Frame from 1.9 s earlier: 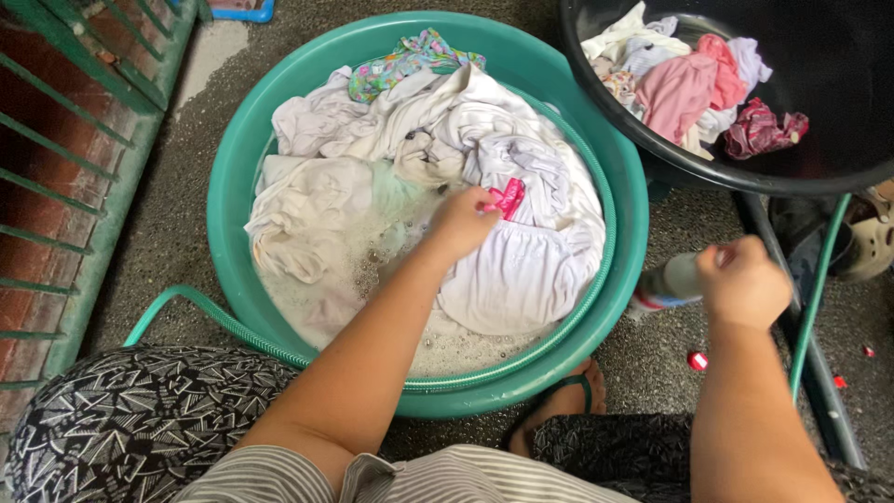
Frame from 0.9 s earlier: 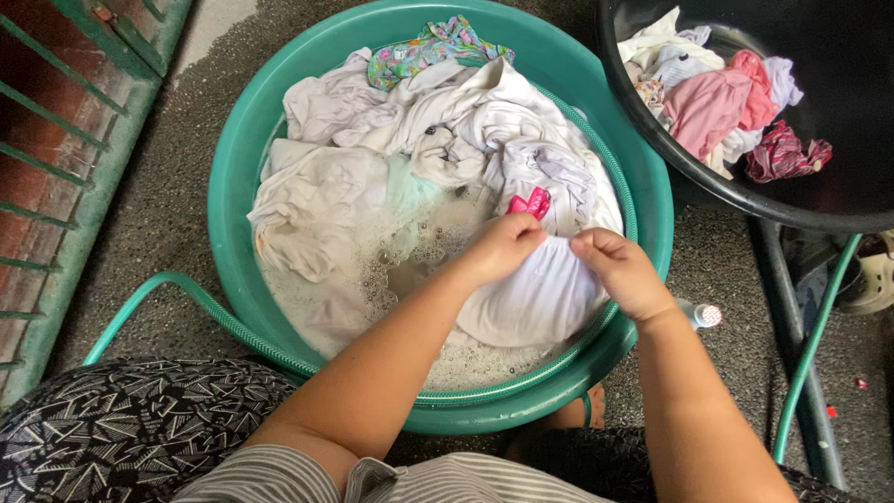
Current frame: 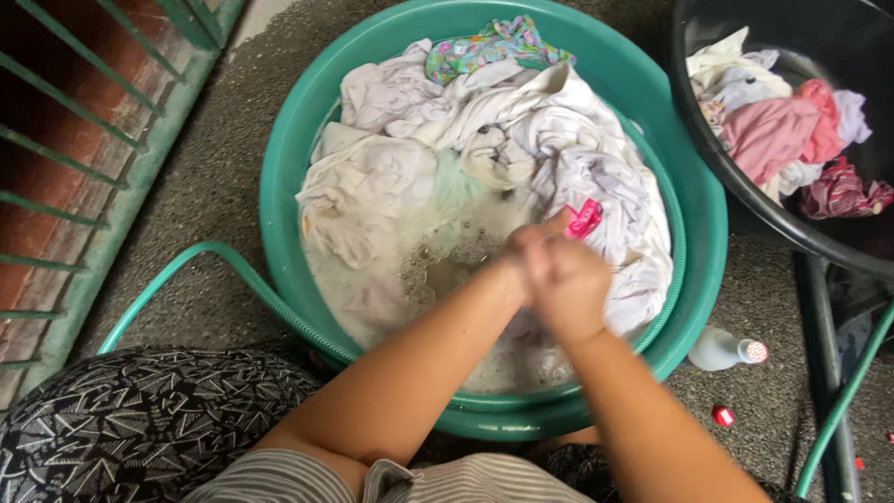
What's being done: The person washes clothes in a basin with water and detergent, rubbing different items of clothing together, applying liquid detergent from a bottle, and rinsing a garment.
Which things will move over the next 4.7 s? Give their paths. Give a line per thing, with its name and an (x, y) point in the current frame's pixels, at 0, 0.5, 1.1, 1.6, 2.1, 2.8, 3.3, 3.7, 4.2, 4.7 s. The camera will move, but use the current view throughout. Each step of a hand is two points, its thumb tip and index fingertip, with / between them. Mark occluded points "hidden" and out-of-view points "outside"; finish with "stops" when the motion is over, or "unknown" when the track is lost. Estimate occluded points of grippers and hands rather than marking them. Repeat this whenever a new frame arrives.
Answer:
pale lavender underwear: (536, 324) (510, 313) (461, 282) (491, 274) (496, 204) (520, 221) (516, 215) (507, 274) (537, 215) (519, 253)
left hand: (568, 209)/(579, 243) (539, 208)/(553, 225) (467, 276)/(455, 270) (509, 198)/(527, 204) (445, 154)/(492, 153) (507, 173)/(515, 186) (471, 151)/(500, 154) (510, 199)/(507, 217) (507, 144)/(569, 163) (534, 191)/(525, 221)
right hand: (532, 246)/(550, 265) (509, 245)/(517, 233) (475, 293)/(474, 287) (470, 192)/(489, 203) (556, 162)/(515, 173) (537, 174)/(542, 178) (571, 177)/(542, 181) (518, 183)/(524, 194) (600, 158)/(579, 173) (497, 185)/(521, 200)

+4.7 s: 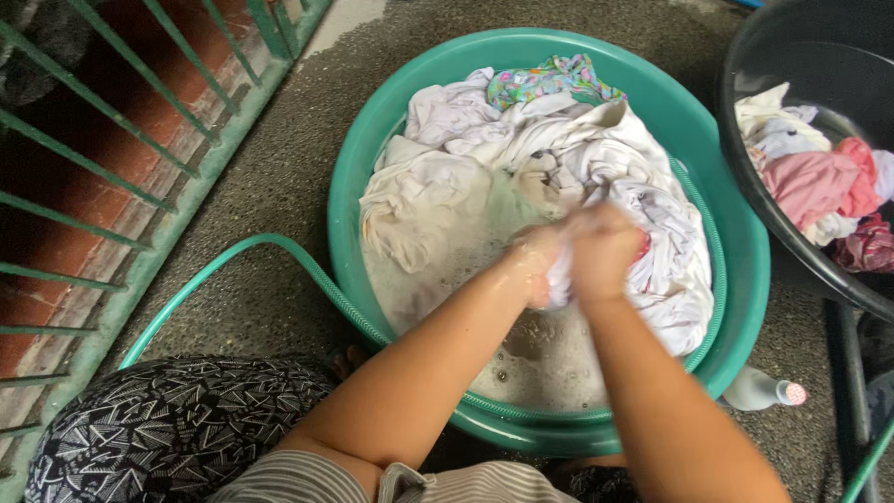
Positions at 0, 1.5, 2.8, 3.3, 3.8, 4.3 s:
pale lavender underwear: (559, 277) (543, 262) (571, 250) (650, 237) (723, 225) (843, 270)
mint green underwear: (508, 198) (508, 198) (508, 198) (508, 198) (508, 198) (546, 244)
left hand: (575, 218)/(564, 246) (562, 212)/(571, 245) (573, 202)/(588, 230) (617, 266)/(611, 259) (587, 284)/(587, 240) (525, 305)/(516, 284)
right hand: (547, 210)/(569, 225) (581, 205)/(578, 239) (585, 232)/(599, 232) (586, 223)/(571, 219) (749, 203)/(729, 196) (548, 215)/(537, 205)

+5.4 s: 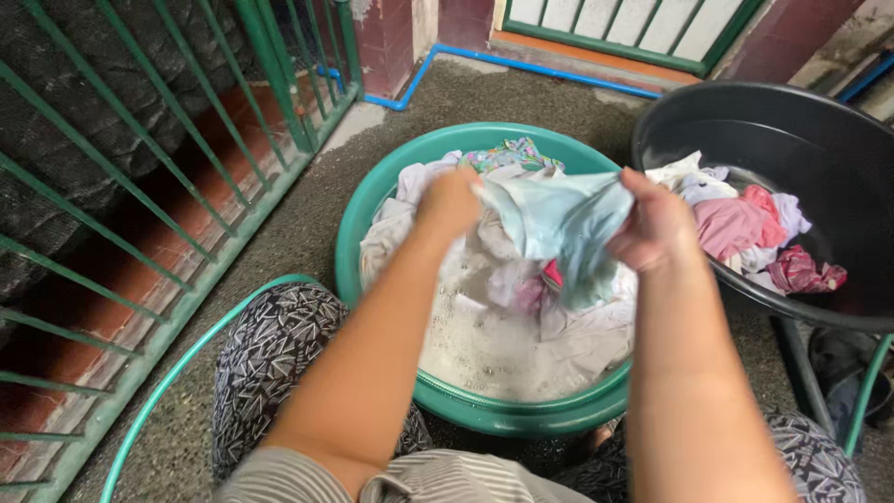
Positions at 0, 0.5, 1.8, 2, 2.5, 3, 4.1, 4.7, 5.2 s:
mint green underwear: (562, 224) (532, 228) (501, 234) (500, 242) (491, 254) (483, 235) (500, 243) (515, 232) (513, 279)
left hand: (475, 205)/(479, 191) (530, 233)/(529, 224) (446, 208)/(459, 205) (433, 225)/(440, 211) (457, 271)/(444, 248) (466, 198)/(496, 206) (486, 198)/(515, 209) (467, 187)/(497, 194) (536, 247)/(541, 255)
right hand: (617, 172)/(605, 175) (589, 190)/(581, 191) (572, 264)/(560, 212) (583, 267)/(554, 228) (524, 270)/(523, 222) (529, 240)/(513, 239) (539, 257)/(549, 255) (595, 213)/(582, 192) (555, 260)/(536, 225)

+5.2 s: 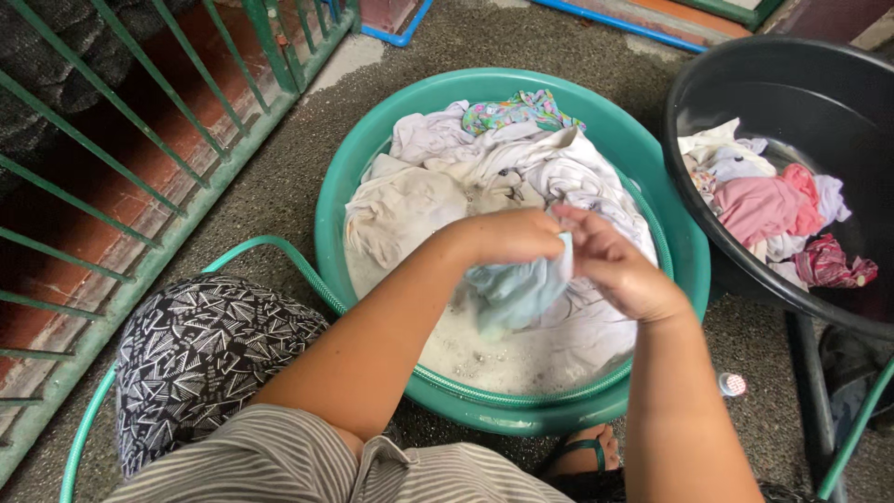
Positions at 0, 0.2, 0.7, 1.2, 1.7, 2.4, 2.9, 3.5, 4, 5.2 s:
mint green underwear: (520, 284) (536, 283) (598, 293) (576, 308) (578, 305) (578, 300) (607, 319) stops
white Zonrox bleach bottle: (702, 379) (702, 379) (702, 379) (702, 379) (702, 379) (731, 406) (739, 289) (585, 290) (585, 274) (554, 281)
red and white bottle cap: (733, 384) (733, 384) (733, 384) hidden hidden hidden (763, 259) hidden hidden hidden
left hand: (551, 246)/(556, 253) (549, 246)/(554, 245) (543, 242)/(553, 245) (556, 233)/(551, 234) (564, 218)/(563, 209) (551, 242)/(548, 238) (636, 321)/(660, 253) (519, 304)/(538, 267) (512, 276)/(534, 248) (487, 288)/(517, 255)
right hand: (572, 267)/(555, 222) (579, 261)/(562, 256) (676, 267)/(657, 274) (652, 264)/(650, 267) (690, 289)/(709, 282) (767, 370)/(787, 377) (735, 252)/(744, 244) (740, 247)/(729, 259) (751, 247)/(739, 258) (734, 248)/(721, 256)

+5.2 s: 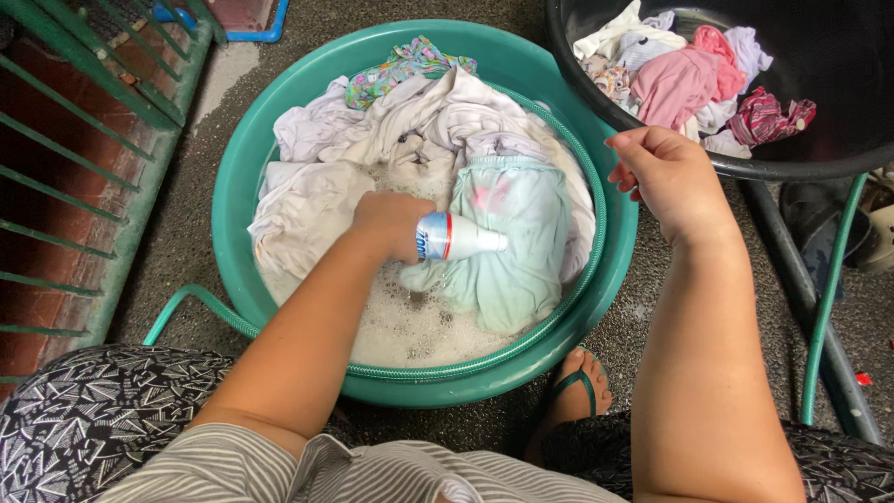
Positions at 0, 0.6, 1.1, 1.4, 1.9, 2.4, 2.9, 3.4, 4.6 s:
white Zonrox bleach bottle: (444, 236) (400, 209) (401, 219) (400, 217) (425, 218) (424, 218) (397, 232) (426, 237) (469, 196)
left hand: (406, 263)/(428, 219) (393, 247)/(406, 202) (387, 256)/(402, 207) (385, 255)/(399, 204) (402, 253)/(416, 204) (401, 247)/(415, 198) (382, 265)/(401, 213) (408, 262)/(423, 220) (469, 245)/(479, 183)
right hand: (618, 139)/(611, 151) (520, 235)/(539, 224) (537, 215)/(550, 214) (539, 209)/(549, 210) (570, 197)/(578, 201) (568, 200)/(576, 203) (577, 192)/(585, 195) (593, 184)/(600, 187) (568, 138)/(568, 154)

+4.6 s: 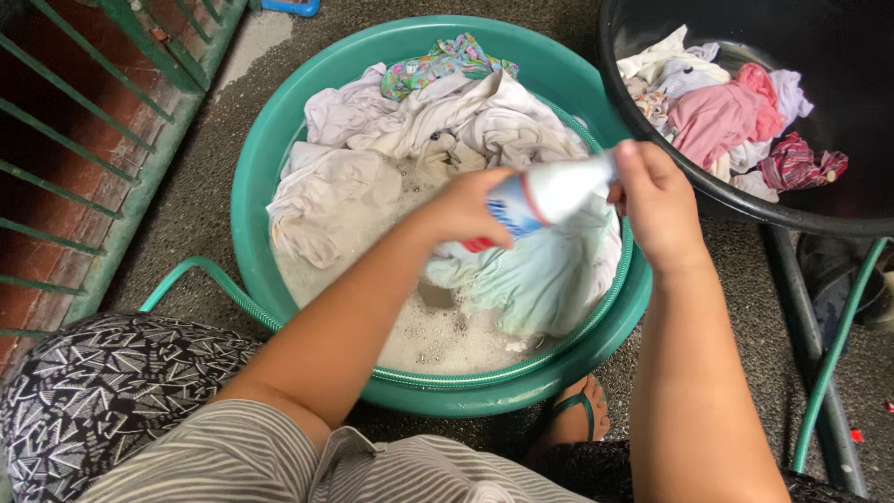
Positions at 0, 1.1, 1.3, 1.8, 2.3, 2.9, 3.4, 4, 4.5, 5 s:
mint green underwear: (531, 272) (541, 254) (536, 261) (517, 229) (463, 258) (477, 213) (481, 226) (475, 238) (463, 199) (480, 261)
white Zonrox bleach bottle: (531, 200) (663, 291) (656, 281) stops
red and white bottle cap: (615, 163) hidden hidden (689, 278) stops
left hand: (508, 247)/(524, 186) (523, 200)/(522, 178) (537, 202)/(538, 179) (511, 182)/(522, 193) (482, 175)/(502, 189) (450, 143)/(484, 165) (490, 186)/(510, 188) (501, 165)/(523, 179) (493, 167)/(514, 185) (491, 181)/(514, 195)
right hand: (624, 154)/(620, 169) (694, 271)/(716, 276) (660, 211)/(671, 195) (532, 158)/(525, 174) (444, 176)/(459, 196) (516, 113)/(514, 166) (511, 127)/(507, 155) (455, 173)/(474, 186) (432, 224)/(455, 233) (474, 176)/(481, 196)

